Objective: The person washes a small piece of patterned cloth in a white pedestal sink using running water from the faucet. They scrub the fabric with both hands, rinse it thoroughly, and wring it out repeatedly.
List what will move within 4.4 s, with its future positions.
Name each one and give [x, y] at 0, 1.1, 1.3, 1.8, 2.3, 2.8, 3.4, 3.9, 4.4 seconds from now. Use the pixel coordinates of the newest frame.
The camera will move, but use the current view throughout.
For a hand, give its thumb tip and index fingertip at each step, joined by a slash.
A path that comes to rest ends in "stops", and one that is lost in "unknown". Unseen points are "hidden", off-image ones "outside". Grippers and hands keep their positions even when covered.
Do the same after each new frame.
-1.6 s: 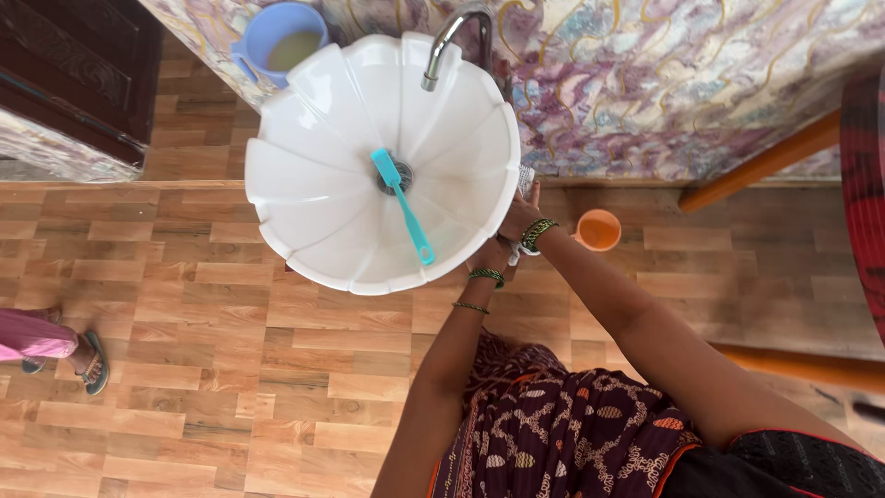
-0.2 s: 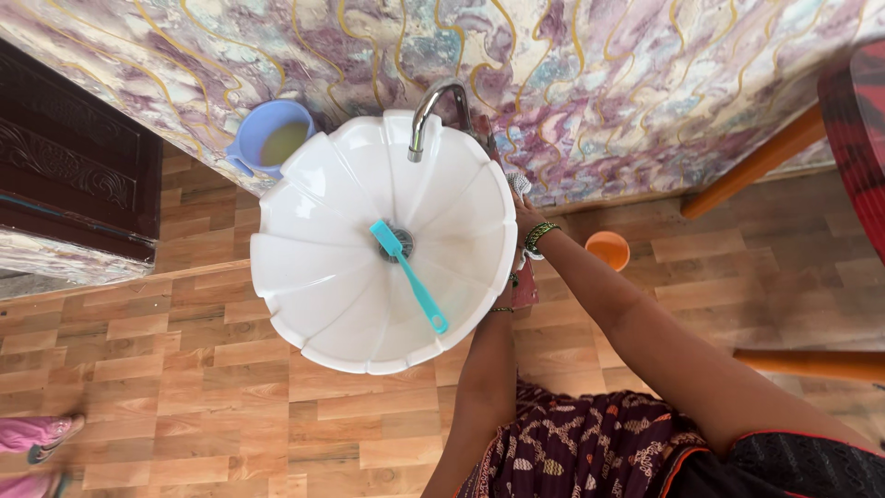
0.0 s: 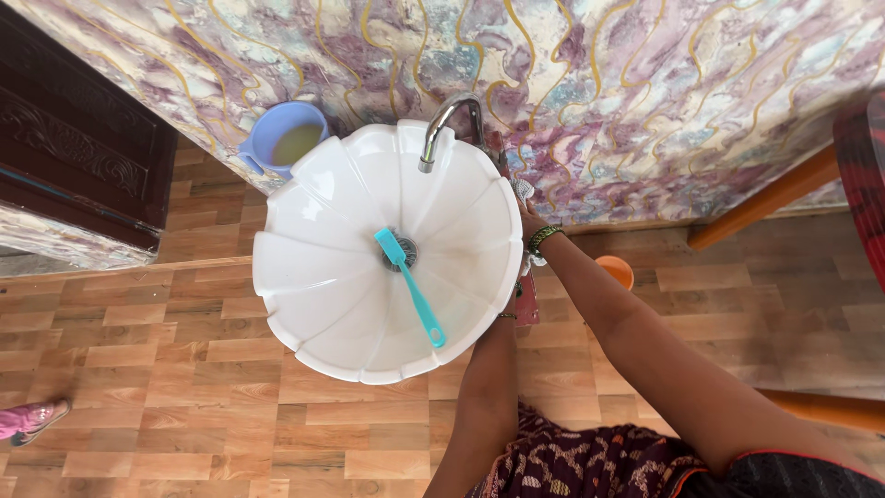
white patterned cloth: [527, 219] [515, 268] [513, 260] [522, 243] [521, 246] [524, 258] [528, 265] [522, 270] [519, 274]
left hand: [513, 242]/[497, 216] [497, 296]/[484, 262] [497, 281]/[488, 252] [500, 257]/[490, 230] [503, 266]/[494, 239] [506, 269]/[497, 241] [504, 275]/[495, 248] [499, 278]/[494, 253] [496, 282]/[487, 255]
right hand: [499, 234]/[488, 206] [496, 286]/[494, 253] [489, 271]/[489, 241] [491, 260]/[483, 230] [479, 251]/[472, 229] [484, 262]/[482, 226] [492, 275]/[486, 240] [491, 272]/[484, 245] [483, 276]/[480, 249]

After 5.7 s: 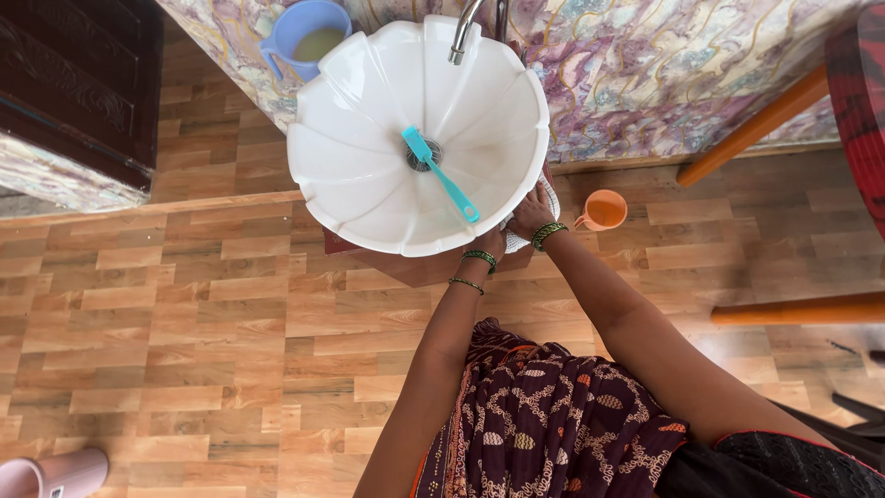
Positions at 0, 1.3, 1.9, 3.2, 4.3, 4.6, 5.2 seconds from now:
white patterned cloth: [530, 217] [536, 216] [545, 212] [558, 202] [555, 184] [557, 194] [556, 202]
left hand: [505, 230]/[498, 212] [517, 225]/[510, 201] [527, 218]/[516, 198] [553, 193]/[536, 164] [551, 182]/[535, 155] stops
right hand: [508, 221]/[502, 188] [515, 214]/[510, 183] [518, 199]/[508, 179] [521, 182]/[517, 152] [516, 158]/[506, 137] [521, 169]/[512, 143] [523, 177]/[517, 150]

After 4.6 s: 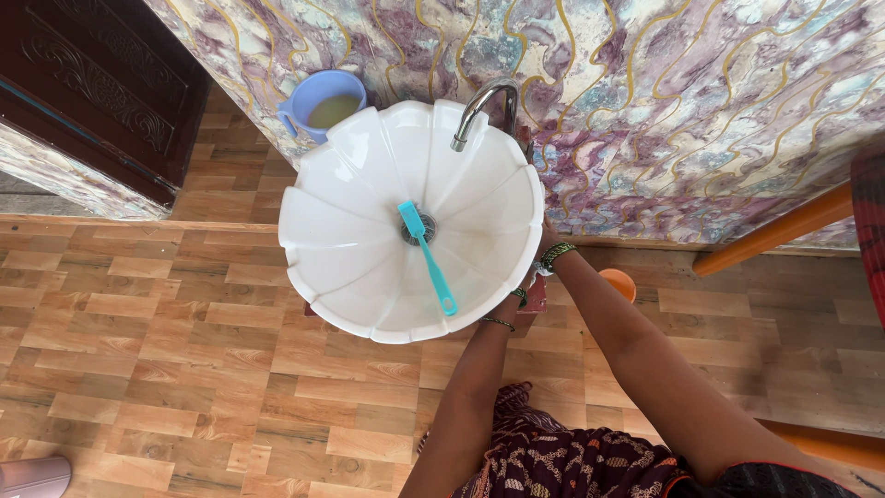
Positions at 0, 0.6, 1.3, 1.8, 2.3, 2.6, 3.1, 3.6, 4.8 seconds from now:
white patterned cloth: [539, 268] [537, 276] [536, 281] [530, 276] [524, 279] [509, 287] [476, 296] [481, 295] [492, 296]
left hand: [534, 254]/[520, 226] [535, 257]/[522, 230] [543, 275]/[527, 240] [530, 265]/[520, 236] [499, 283]/[498, 260] [476, 293]/[477, 273] [449, 296]/[453, 275] [459, 298]/[462, 281] [464, 297]/[467, 279]
right hand: [505, 239]/[500, 212] [506, 247]/[504, 219] [507, 258]/[512, 228] [505, 249]/[506, 221] [501, 281]/[507, 247] [491, 289]/[497, 260] [466, 294]/[473, 262] [462, 286]/[464, 259] [480, 290]/[475, 254]

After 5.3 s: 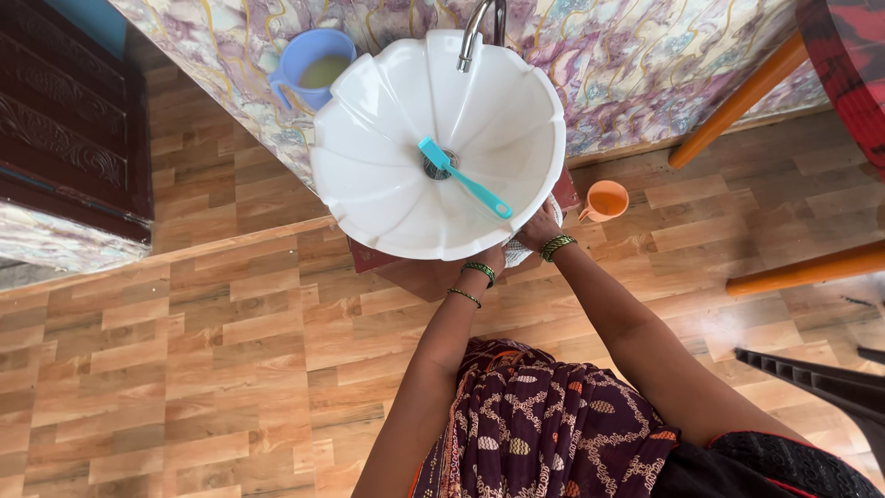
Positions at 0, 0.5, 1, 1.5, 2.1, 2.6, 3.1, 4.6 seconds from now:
white patterned cloth: [526, 241] [499, 259] [457, 272] [408, 272] [397, 272] [395, 261] stops
left hand: [502, 242]/[504, 222] [480, 261]/[481, 240] [453, 271]/[459, 247] [407, 280]/[409, 250] [397, 280]/[393, 248] [400, 272]/[393, 240] [409, 260]/[395, 231] [405, 259]/[395, 226]
right hand: [509, 231]/[501, 202] [496, 256]/[495, 222] [464, 267]/[466, 238] [425, 274]/[426, 248] [411, 277]/[411, 243] [415, 263]/[410, 235] [411, 254]/[406, 227] [409, 260]/[402, 228]

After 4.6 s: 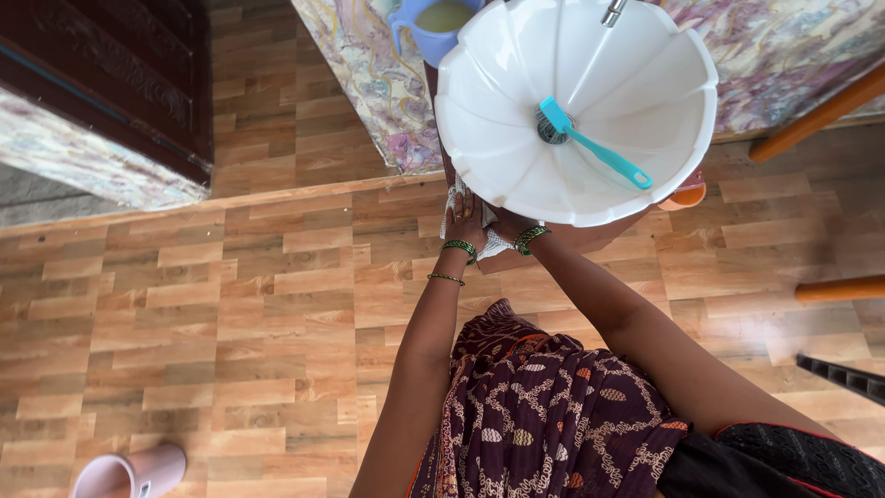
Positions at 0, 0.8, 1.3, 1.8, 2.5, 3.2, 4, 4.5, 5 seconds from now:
white patterned cloth: [476, 227] [461, 227] [473, 220] [463, 223] [432, 202] [435, 187] [453, 216] [466, 215] [463, 224]
left hand: [483, 227]/[476, 192] [466, 218]/[468, 190] [470, 230]/[469, 197] [465, 221]/[463, 190] [444, 186]/[452, 159] [454, 163]/[454, 139] [451, 220]/[450, 188] [467, 224]/[462, 193] [466, 225]/[462, 191]
right hand: [488, 227]/[483, 195] [467, 219]/[475, 194] [470, 235]/[478, 197] [463, 223]/[467, 188] [437, 179]/[446, 165] [441, 161]/[455, 142] [452, 225]/[464, 192] [471, 225]/[474, 193] [467, 228]/[473, 195]

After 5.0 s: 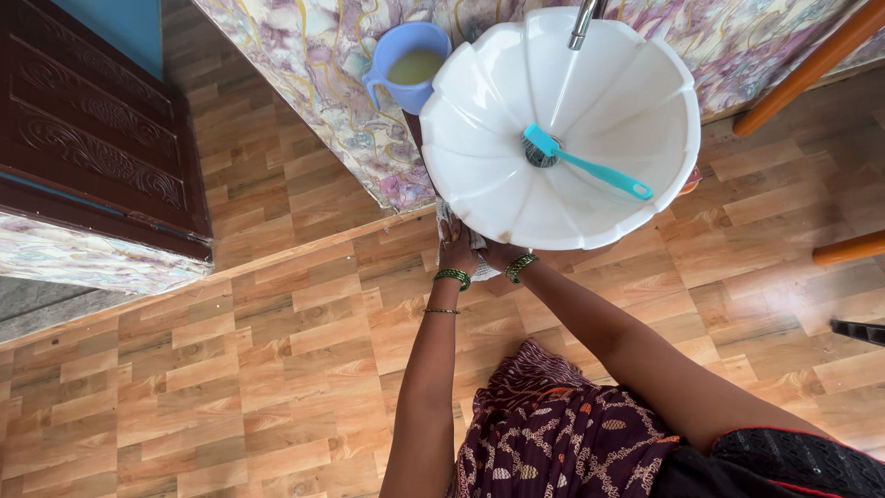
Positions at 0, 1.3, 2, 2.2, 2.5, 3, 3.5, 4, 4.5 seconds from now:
white patterned cloth: [470, 246] [447, 223] [466, 231] [474, 237] [496, 236] [551, 255] [542, 200] [536, 196] [533, 191]
left hand: [473, 247]/[462, 215] [454, 200]/[451, 174] [463, 240]/[454, 210] [472, 253]/[463, 225] [502, 263]/[491, 235] [569, 267]/[553, 249] [547, 211]/[533, 193] [528, 190]/[519, 192] [533, 197]/[523, 176]
right hand: [475, 250]/[473, 217] [456, 199]/[468, 171] [470, 244]/[466, 207] [487, 253]/[474, 222] [519, 251]/[504, 235] [574, 259]/[556, 249] [562, 208]/[553, 188] [536, 192]/[529, 189] [541, 196]/[532, 174]

